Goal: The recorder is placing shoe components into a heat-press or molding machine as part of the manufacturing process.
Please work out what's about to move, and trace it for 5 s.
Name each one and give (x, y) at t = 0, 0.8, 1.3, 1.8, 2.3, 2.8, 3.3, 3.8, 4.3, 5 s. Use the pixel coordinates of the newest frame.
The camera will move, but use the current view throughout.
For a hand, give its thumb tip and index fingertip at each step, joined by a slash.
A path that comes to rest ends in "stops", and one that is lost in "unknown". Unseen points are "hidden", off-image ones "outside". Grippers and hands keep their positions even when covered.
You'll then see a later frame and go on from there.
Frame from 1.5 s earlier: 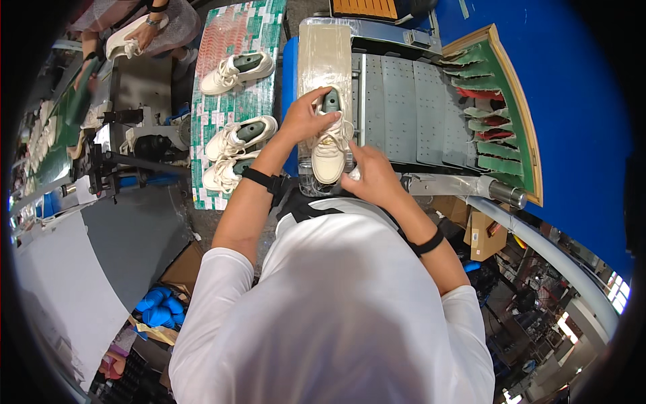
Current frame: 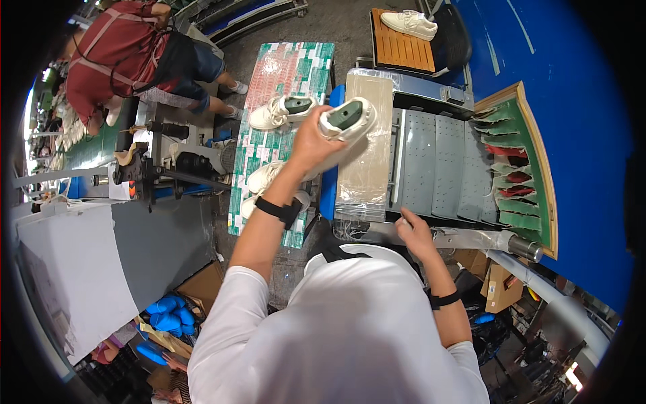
cream sneaker with green last: (336, 133) (291, 138) (291, 138) (291, 138) (291, 138) (291, 138) hidden hidden hidden hidden
cream sneaker with green last: hidden hidden hidden (488, 171) (466, 186) (371, 176) (371, 183) stops
small white-wrapped hand tool: (403, 222) (461, 216) (493, 203) (461, 222) (457, 251) (423, 232) (398, 210) (396, 207) (394, 203) (390, 213)
left hand: (347, 143)/(332, 111) (317, 153)/(310, 134) (435, 200)/(437, 187) (478, 193)/(476, 159) (468, 195)/(464, 177) (380, 195)/(362, 174) (337, 158)/(338, 157) (380, 164)/(379, 149) (387, 169)/(381, 146) (386, 162)/(380, 139)
right hand: (399, 224)/(403, 210) (469, 202)/(459, 200) (488, 201)/(496, 197) (460, 211)/(463, 196) (472, 235)/(455, 229) (432, 215)/(414, 213) (388, 215)/(395, 194) (372, 211)/(378, 178) (383, 207)/(396, 176) (382, 216)/(394, 183)

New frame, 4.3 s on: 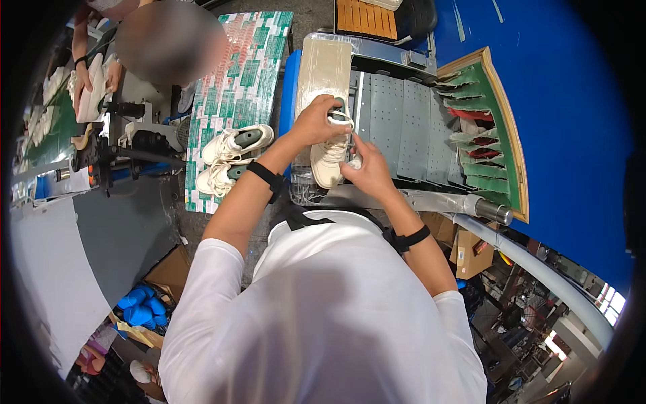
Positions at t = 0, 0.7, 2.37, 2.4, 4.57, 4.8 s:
cream sneaker with green last: (331, 144) (331, 145) (255, 67) (255, 68) (235, 80) (235, 80)
cream sneaker with green last: hidden hidden (457, 137) (457, 137) (325, 131) (320, 135)
small white-wrapped hand tool: (354, 162) (351, 173) (380, 194) (381, 196) hidden hidden
left hand: (346, 129)/(340, 106) (345, 122)/(339, 99) (261, 71)/(253, 49) (255, 71)/(249, 48) (294, 116)/(293, 111) (331, 118)/(332, 97)
right hand: (343, 166)/(356, 134) (343, 175)/(354, 141) (373, 195)/(378, 182) (373, 198)/(378, 184) (325, 170)/(332, 134) (322, 166)/(326, 131)

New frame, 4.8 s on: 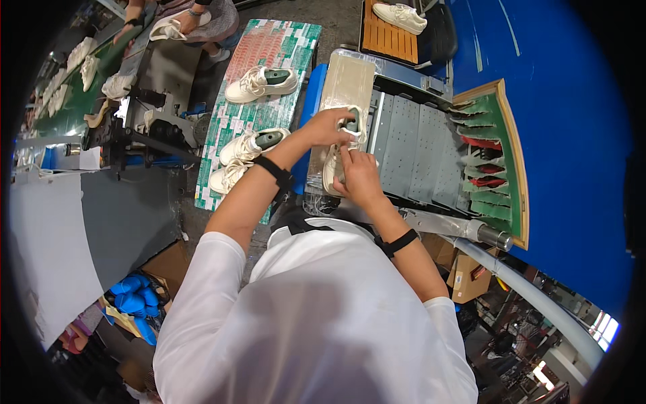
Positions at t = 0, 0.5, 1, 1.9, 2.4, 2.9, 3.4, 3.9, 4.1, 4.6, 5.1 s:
cream sneaker with green last: (342, 147) (340, 147) (343, 147) (342, 152) (342, 152) (342, 149) (325, 143) (312, 91) (310, 99) (262, 105) (256, 108)
small white-wrapped hand tool: hidden (348, 174) (355, 183) (367, 200) (355, 195) (339, 174) (390, 195) (384, 205) (385, 207) (392, 208) (392, 220)
left hand: (350, 133)/(353, 113) (351, 137)/(354, 118) (353, 138)/(355, 120) (357, 135)/(353, 116) (356, 138)/(353, 118) (356, 139)/(352, 118) (324, 130)/(318, 121) (328, 103)/(324, 77) (323, 107)/(317, 85) (269, 111)/(270, 91) (403, 146)/(400, 126)
right hand: (337, 179)/(344, 145) (340, 176)/(350, 147) (332, 165)/(336, 147) (357, 206)/(369, 174) (348, 195)/(361, 164) (331, 176)/(341, 149) (392, 180)/(389, 171) (382, 192)/(384, 183) (384, 196)/(386, 186) (386, 209)/(387, 199) (387, 221)/(389, 208)

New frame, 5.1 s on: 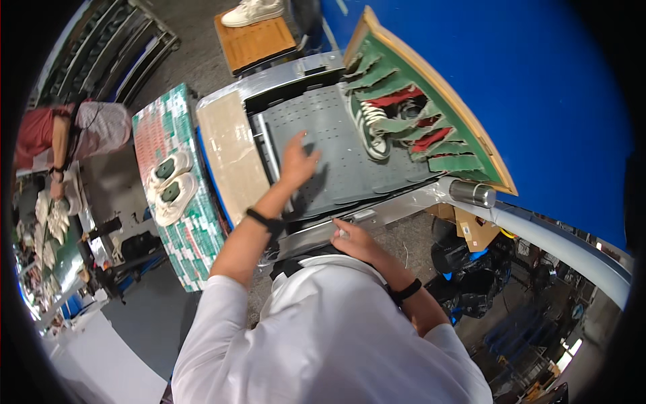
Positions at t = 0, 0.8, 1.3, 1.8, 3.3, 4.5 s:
pair of green sneakers with white laces: (383, 126) (383, 126) (367, 135) (347, 162) (167, 121) (167, 121)
small white-wrapped hand tool: (342, 233) (378, 244) (376, 244) (369, 253) (428, 151) (414, 239)
left hand: (318, 151)/(304, 132) (399, 158)/(408, 132) (350, 176)/(365, 156) (359, 173)/(353, 158) (268, 199)/(264, 183) (432, 133)/(422, 116)
right hand: (333, 240)/(336, 220) (371, 244)/(370, 231) (370, 247)/(371, 234) (364, 247)/(362, 234) (431, 131)/(442, 121) (407, 239)/(404, 230)

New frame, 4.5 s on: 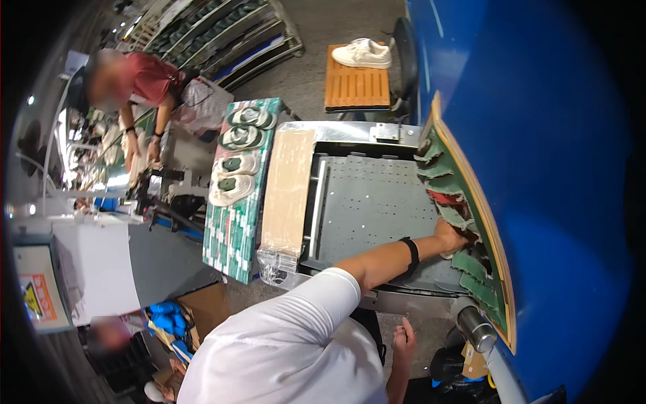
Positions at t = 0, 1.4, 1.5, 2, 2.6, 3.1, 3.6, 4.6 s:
cream sneaker with green last: hidden (269, 234) (271, 236) (271, 237) (270, 236) (258, 239) (259, 239) (259, 246)
small white-wrapped hand tool: (405, 333) (305, 287) (297, 275) (276, 275) (286, 278) (269, 277) (265, 261) (275, 293)
left hand: (471, 236)/(470, 215) (273, 244)/(261, 224) (265, 239)/(260, 223) (275, 232)/(274, 234) (277, 229)/(274, 231) (227, 197)/(245, 172) (272, 230)/(284, 198) (273, 228)/(281, 201)
right hand: (398, 331)/(401, 321) (298, 278)/(308, 262) (286, 280)/(299, 262) (266, 277)/(278, 251) (274, 282)/(290, 260) (261, 280)/(272, 255) (260, 262)/(264, 236) (269, 290)/(280, 264)

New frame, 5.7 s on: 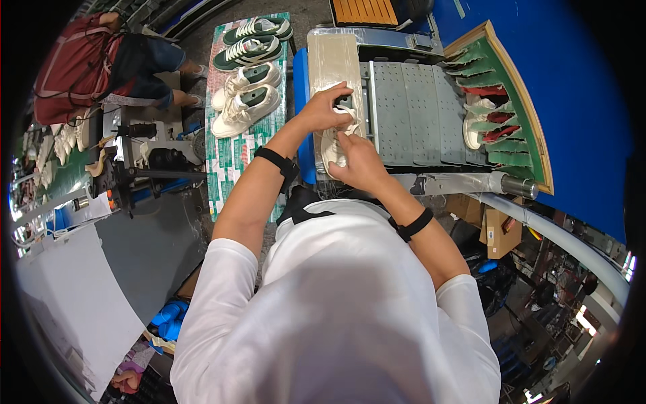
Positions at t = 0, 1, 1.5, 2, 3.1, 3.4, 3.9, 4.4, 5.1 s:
cream sneaker with green last: (339, 133) (341, 127) (321, 129) (266, 136) (247, 145) stops
cream sneaker with green last: (476, 123) (476, 123) (476, 123) (476, 123) (525, 101) (447, 94) (305, 130) (294, 151) (323, 138)
small white-wrapped hand tool: (341, 161) (331, 158) (397, 182) (386, 196) (444, 203) (427, 200) (402, 196) (372, 181) (324, 165)
left hand: (350, 121)/(353, 92) (348, 116)/(353, 92) (312, 110)/(306, 103) (266, 139)/(261, 119) (441, 122)/(433, 110) (361, 135)/(333, 113) (343, 126)/(334, 113) (279, 107)/(277, 107) (346, 118)/(344, 93)
right hand: (333, 165)/(340, 132) (318, 168)/(322, 148) (387, 181)/(394, 164) (376, 202)/(383, 181) (438, 205)/(439, 193) (421, 204)/(420, 190) (394, 203)/(395, 181) (366, 191)/(368, 159) (316, 177)/(311, 155)

